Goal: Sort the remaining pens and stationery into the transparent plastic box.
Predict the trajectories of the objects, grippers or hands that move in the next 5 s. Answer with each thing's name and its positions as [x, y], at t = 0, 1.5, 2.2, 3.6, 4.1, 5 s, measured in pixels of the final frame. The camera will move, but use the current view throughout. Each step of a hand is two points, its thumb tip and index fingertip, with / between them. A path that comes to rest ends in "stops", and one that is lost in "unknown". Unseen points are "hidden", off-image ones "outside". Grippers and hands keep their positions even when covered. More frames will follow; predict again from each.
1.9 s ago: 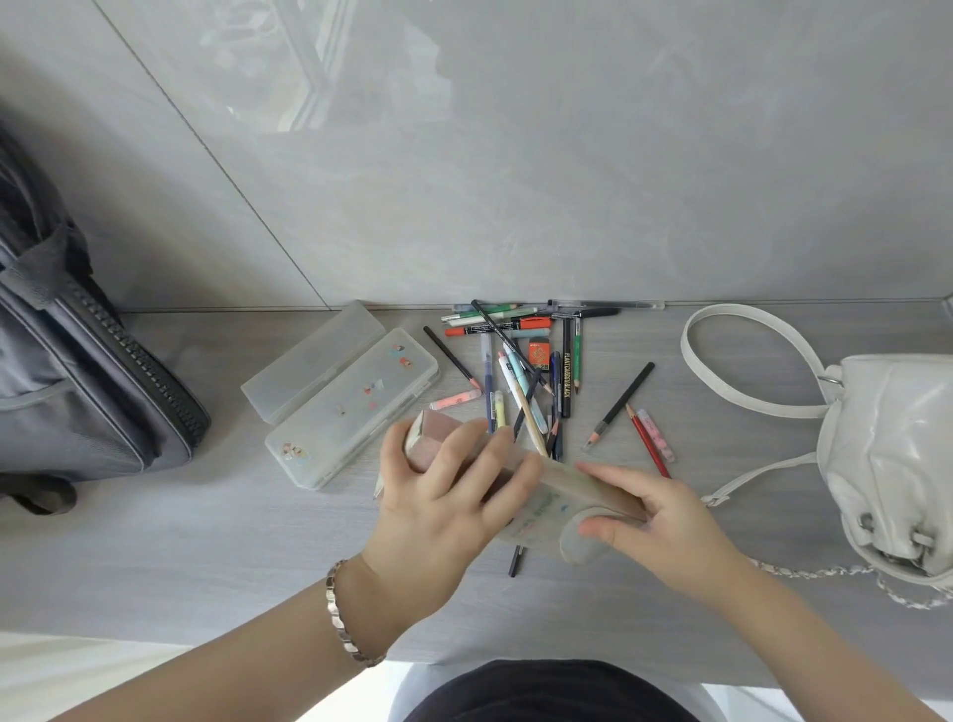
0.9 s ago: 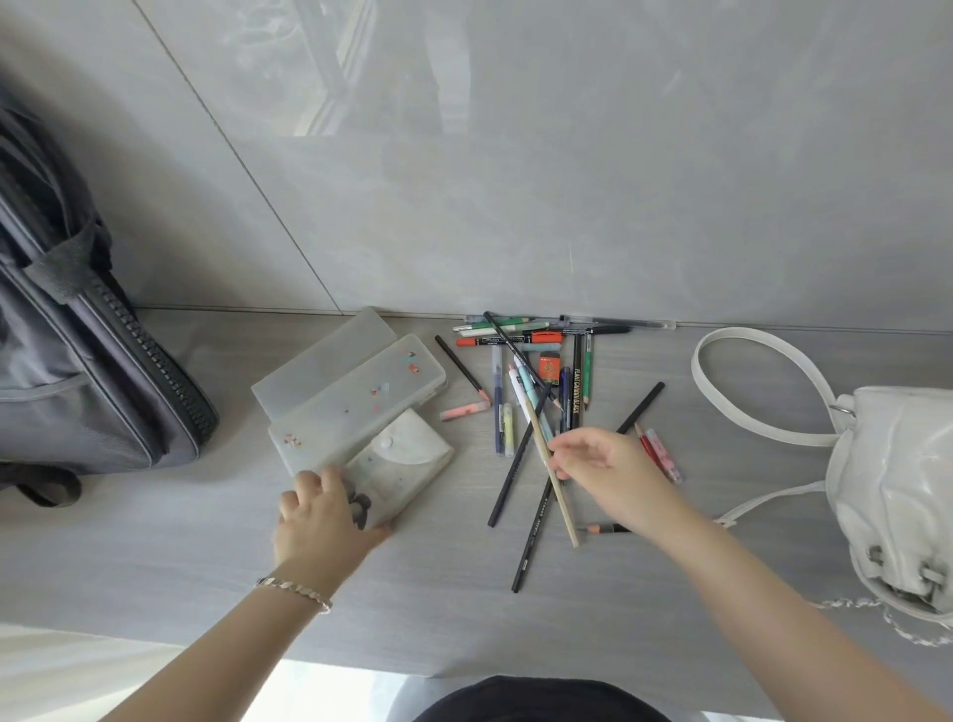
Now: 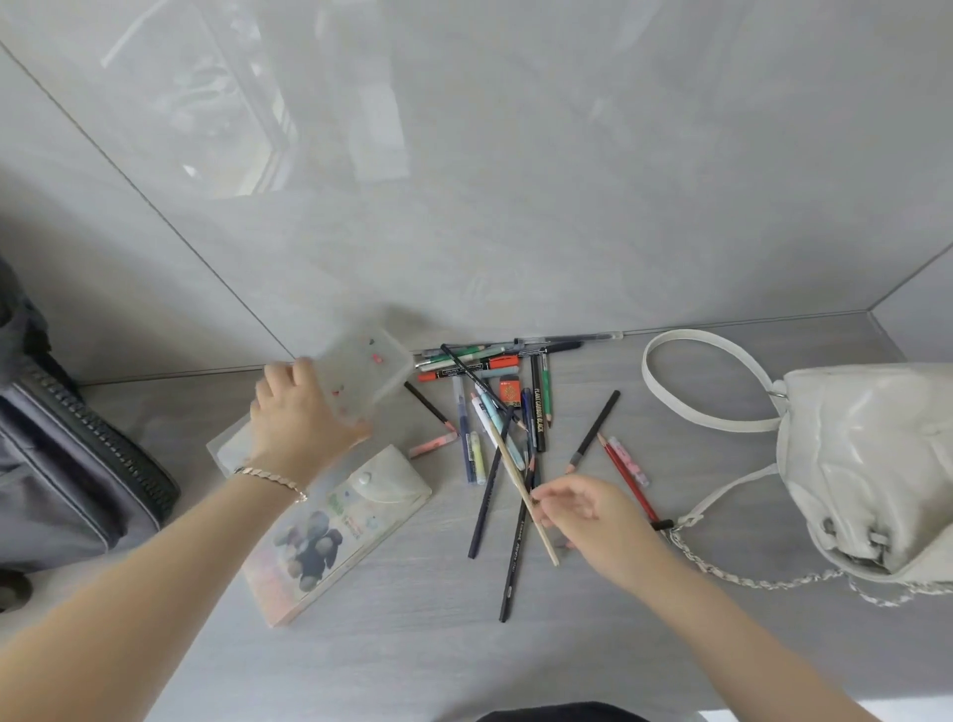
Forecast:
double-sided transparent plastic box with stickers: [313, 402] [489, 497] [385, 464] [441, 476] [451, 493] [456, 441]
dark gel pen with grey grip: [529, 420] [529, 420] [529, 420] [472, 497] [497, 565] [484, 490]
black marker with gold lettering: [538, 403] [538, 403] [538, 403] [512, 428] [478, 512] [473, 506]
left hand: [366, 424]/[308, 370] [421, 459]/[465, 457] [311, 415]/[356, 459] [383, 434]/[421, 470] [395, 439]/[429, 481] [408, 406]/[432, 456]
right hand: [535, 498]/[525, 498] [593, 459]/[562, 454] [592, 444]/[584, 438] [477, 438]/[486, 428] [451, 524]/[463, 451] [457, 452]/[455, 398]

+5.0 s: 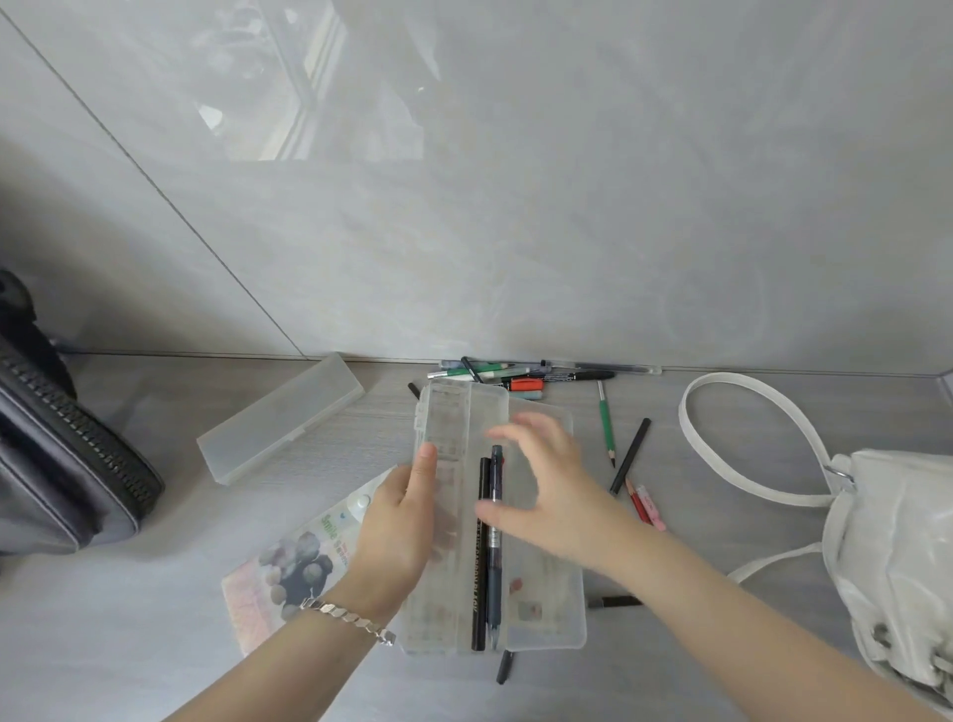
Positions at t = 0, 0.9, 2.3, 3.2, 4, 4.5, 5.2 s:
double-sided transparent plastic box with stickers: [479, 518] [448, 514] [485, 579] [504, 610] [456, 573] [424, 548] [519, 576]
dark gel pen with grey grip: [496, 543] [464, 535] [504, 582] [531, 654] [474, 574] [447, 558] hidden
black marker with gold lettering: [481, 554] [450, 548] [492, 623] [523, 685] [466, 604] [432, 587] hidden
black twin-tip marker: [578, 375] [581, 381] [478, 606] [498, 641] [446, 598] [417, 579] hidden
clear-barrel gel pen: [614, 368] [602, 368] [613, 513] [517, 667] [460, 598] [423, 575] hidden
pink pencil cap: [652, 509] [652, 509] [652, 509] [652, 509] [657, 498] [609, 516] [512, 552]
orange and black 2B eraser: [533, 424] [533, 424] [533, 424] [533, 424] [533, 424] [527, 419] [478, 543]
left hand: [422, 440]/[441, 493] [380, 443]/[409, 485] [409, 503]/[446, 549] [438, 518]/[471, 555] [382, 501]/[417, 545] [347, 480]/[383, 521] [441, 504]/[497, 527]
right hand: [472, 501]/[475, 436] [638, 395]/[637, 391] [586, 512]/[582, 534] [478, 562]/[499, 494] [655, 500]/[662, 493] [518, 417]/[539, 419] [476, 547]/[490, 545]

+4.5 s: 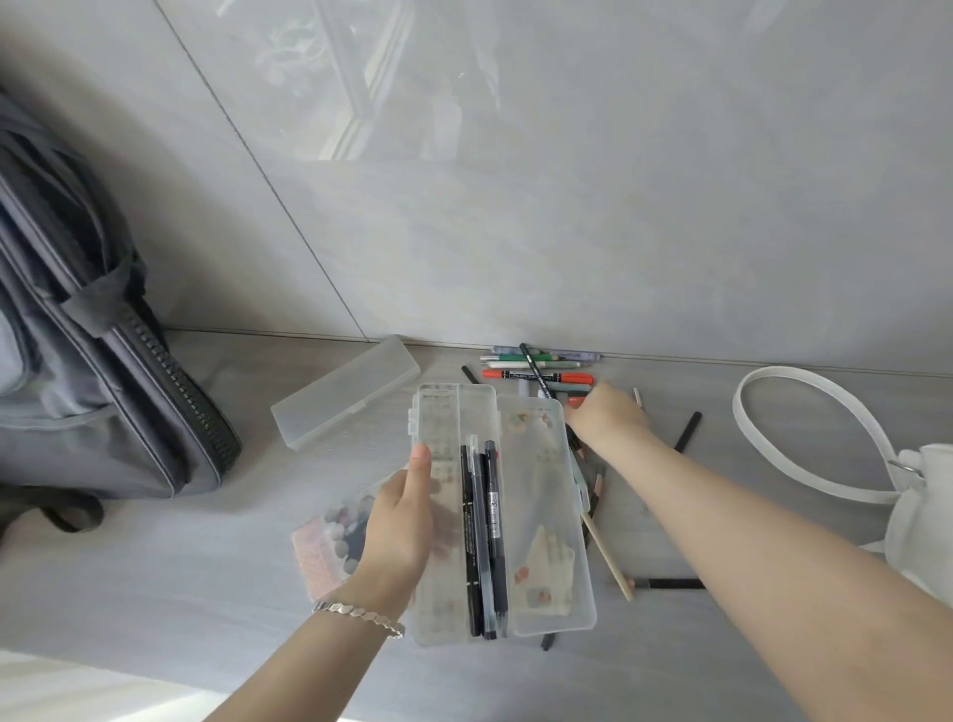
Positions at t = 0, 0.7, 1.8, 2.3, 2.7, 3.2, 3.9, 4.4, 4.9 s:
double-sided transparent plastic box with stickers: [479, 511] [569, 544] [604, 595] [599, 585] [529, 521] [515, 495] [523, 516] [566, 572] [569, 576]
dark gel pen with grey grip: [496, 529] hidden [631, 630] [624, 618] [550, 541] [534, 510] [543, 539] [584, 602] [590, 603]
black marker with gold lettering: [487, 545] hidden [617, 640] [608, 629] [537, 552] [522, 523] [530, 553] [571, 609] [577, 617]
black twin-tip marker: [471, 540] hidden [601, 625] [591, 620] [519, 544] [503, 516] [510, 545] [550, 601] [555, 606]
clear-barrel gel pen: [479, 533] hidden [610, 639] [600, 628] [530, 545] [513, 515] [521, 544] [561, 604] [567, 608]
pink pencil cap: [658, 496] [566, 515] [606, 463] [559, 439] [530, 424] [508, 402] [516, 422] [543, 443] [574, 467]
orange and black 2B eraser: [576, 402] [536, 500] [587, 551] [582, 540] [507, 480] [488, 455] [495, 481] [543, 528] [546, 534]
teal pencil cap: [570, 387] [570, 387] [570, 387] [570, 387] hidden hidden [594, 335] [582, 435] [576, 436]
purple pencil cap: [581, 356] [581, 356] [581, 356] [581, 356] [573, 353] [566, 350] [582, 338] [553, 441] [557, 465]
left hand: [412, 442]/[441, 484] [496, 471]/[547, 499] [555, 488]/[589, 533] [555, 476]/[584, 524] [479, 429]/[516, 464] [458, 410]/[497, 443] [464, 432]/[502, 468] [514, 469]/[546, 521] [517, 480]/[542, 525]
right hand: [566, 402]/[587, 405] [531, 508]/[543, 509] [615, 422]/[593, 415] [591, 460]/[585, 458] [572, 382]/[554, 386] [581, 365]/[572, 351] [572, 339]/[582, 347] [536, 448]/[536, 404] [595, 390]/[582, 391]

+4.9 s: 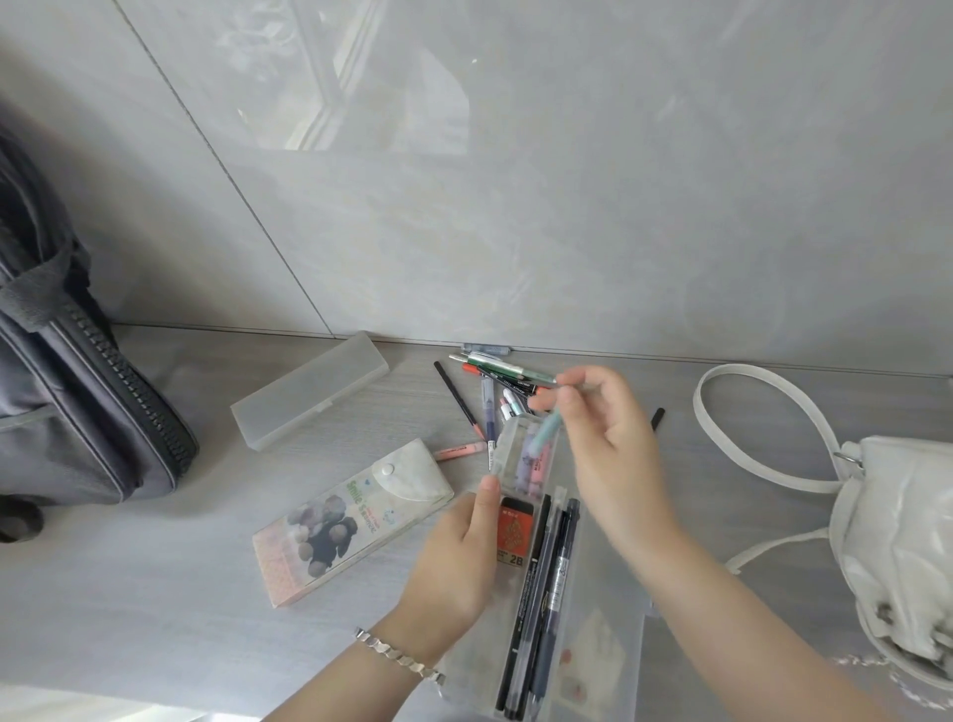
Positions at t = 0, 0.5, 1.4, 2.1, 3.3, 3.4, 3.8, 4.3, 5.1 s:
double-sided transparent plastic box with stickers: [536, 573] [536, 567] [435, 513] [395, 508] [374, 490] [396, 485] [429, 475] [433, 482] [345, 499]
dark gel pen with grey grip: [557, 598] [559, 592] [454, 528] [412, 524] [396, 498] [405, 454] [446, 446] [449, 453] [367, 502]
black marker with gold lettering: [543, 613] [544, 607] [440, 542] [398, 536] [391, 514] hidden hidden hidden [357, 518]
black twin-tip marker: [523, 603] [527, 595] [425, 536] [381, 530] [371, 516] [393, 493] [424, 457] [426, 462] [345, 522]
clear-barrel gel pen: [535, 604] [538, 597] [435, 533] [391, 527] [379, 500] [389, 452] [431, 444] [433, 451] [351, 509]
pink pencil cap: [542, 464] [546, 463] [440, 414] [391, 409] [321, 413] [346, 407] [378, 398] [382, 404] [294, 419]
orange and black 2B eraser: [514, 531] [521, 525] [417, 476] [367, 473] [334, 480] [360, 475] [401, 463] [405, 469] [302, 485]
teal pencil cap: [543, 433] [538, 446] [413, 408] [363, 403] [292, 422] [316, 417] [346, 410] [353, 415] [263, 428]
purple pencil cap: [526, 463] [531, 463] [424, 409] [374, 404] [303, 420] [328, 413] [361, 406] [366, 412] [276, 425]
grey-blue pencil cap: [487, 348] [487, 348] [471, 347] hidden [458, 440] [436, 500] [463, 529] [437, 534] [323, 577]
coral pink pencil cap: [460, 451] [460, 451] hidden hidden [439, 452] [410, 490] hidden hidden [342, 571]
left hand: [485, 478]/[510, 522] [499, 469]/[507, 521] [384, 421]/[419, 466] [335, 423]/[375, 461] [274, 447]/[335, 460] [306, 442]/[356, 452] [350, 436]/[375, 448] [356, 442]/[390, 456] [258, 454]/[308, 475]
right hand: [562, 388]/[549, 389] [549, 411]/[541, 398] [489, 353]/[482, 351] [521, 370]/[521, 355] [422, 454]/[431, 476] [389, 511]/[405, 527] [426, 524]/[446, 514] [419, 535]/[403, 504] [502, 454]/[503, 442]

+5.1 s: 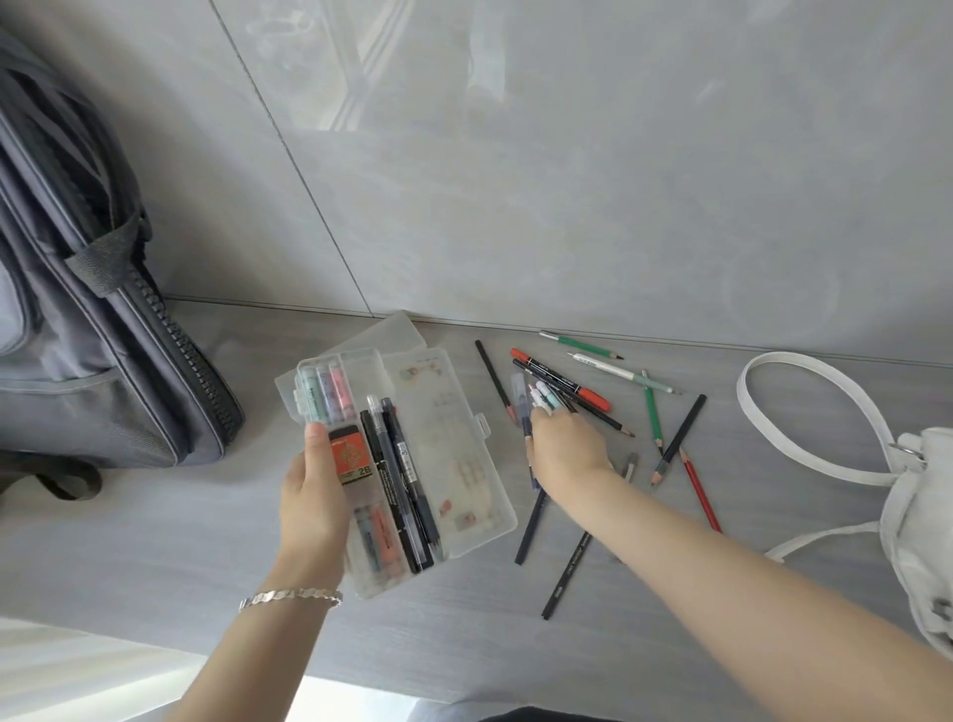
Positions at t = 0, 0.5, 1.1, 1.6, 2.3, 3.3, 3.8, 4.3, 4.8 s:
double-sided transparent plastic box with stickers: [390, 469] [420, 474] [474, 462] [499, 473] [518, 484] [524, 516] [506, 528] [433, 494] [402, 497]
dark gel pen with grey grip: [411, 473] [439, 481] [485, 428] [508, 434] hidden hidden hidden hidden hidden
black marker with gold lettering: [402, 488] [433, 497] hidden hidden hidden hidden hidden hidden hidden
black twin-tip marker: [390, 491] [420, 499] [463, 433] [486, 442] hidden hidden hidden hidden hidden
clear-barrel gel pen: [396, 479] [426, 486] [474, 424] [495, 434] hidden hidden hidden hidden hidden
pink pencil cap: [343, 390] [377, 393] [426, 379] [450, 381] hidden hidden hidden hidden hidden
orange and black 2B eraser: [350, 454] [383, 459] [439, 445] [458, 450] hidden hidden hidden hidden hidden
teal pencil cap: [316, 396] [350, 397] [399, 384] [424, 386] hidden hidden hidden hidden hidden
purple pencil cap: [329, 393] [363, 396] [413, 382] [437, 384] hidden hidden hidden hidden hidden
grey-blue pencil cap: [368, 543] [396, 548] [441, 554] [480, 559] hidden hidden hidden hidden hidden
coral pink pencil cap: [386, 539] [412, 547] [458, 552] [497, 557] hidden hidden hidden hidden hidden
yellow pencil cap: hidden [524, 436] [457, 522] [466, 563] hidden hidden hidden hidden hidden
left hand: [310, 422]/[355, 445] [341, 422]/[384, 449] [400, 411]/[432, 429] [419, 410]/[453, 428] [468, 421]/[523, 437] [537, 465]/[512, 457] [448, 459]/[495, 482] [353, 427]/[367, 454] [318, 436]/[339, 453]
right hand: [540, 434]/[540, 423] [531, 431]/[534, 405] [450, 512]/[435, 482] [500, 510]/[486, 483] [509, 525]/[513, 453] [524, 496]/[517, 457] [607, 467]/[579, 445] [586, 408]/[571, 404] [585, 394]/[585, 373]

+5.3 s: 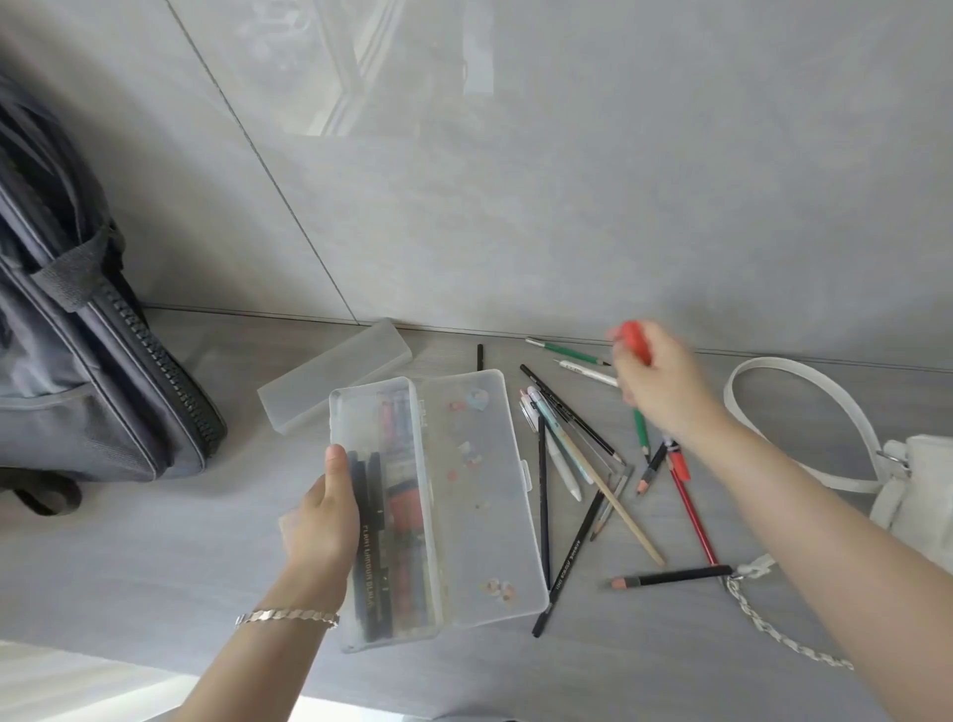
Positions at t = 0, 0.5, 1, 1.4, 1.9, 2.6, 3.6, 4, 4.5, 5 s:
double-sided transparent plastic box with stickers: [412, 511] [431, 526] [461, 517] [477, 517] [488, 537] [453, 508] [406, 492] [470, 499] [496, 519] [504, 523]
red twin-tip marker: [655, 399] [561, 402] [635, 425] [530, 523] hidden [455, 546] [388, 515] [486, 551] [529, 565] [540, 603]
light blue pen: [561, 435] [574, 409] [587, 384] [514, 525] [517, 570] [466, 539] [418, 516] [445, 535] [483, 563] [530, 598]
white pen with pink clicker: [554, 450] [554, 450] [554, 450] hidden hidden hidden [544, 359] [466, 460] [511, 523] [482, 567]
dark blue pen with translucent cap: hidden hidden hidden hidden hidden hidden [542, 402] [469, 534] [484, 564] [500, 595]
thin black stick-like refill: [570, 415] [573, 385] [577, 344] [493, 473] [513, 503] [466, 478] hidden hidden hidden hidden
natural wood pencil: [610, 497] [628, 495] [649, 493] [653, 479] stops
left hand: [326, 443]/[351, 463] [345, 458]/[375, 481] [376, 450]/[385, 461] [414, 448]/[424, 470] [434, 463]/[448, 497] [382, 442]/[408, 463] [324, 430]/[354, 453] [405, 435]/[427, 452] [431, 448]/[451, 474] [444, 443]/[466, 459]
right hand: [613, 344]/[598, 342] [568, 411]/[568, 416] [569, 364]/[608, 378] [474, 501]/[503, 488] [535, 410]/[510, 374] [496, 453]/[488, 438] [529, 381]/[544, 397] [439, 480]/[458, 481] [506, 453]/[485, 449] [457, 508]/[455, 450]

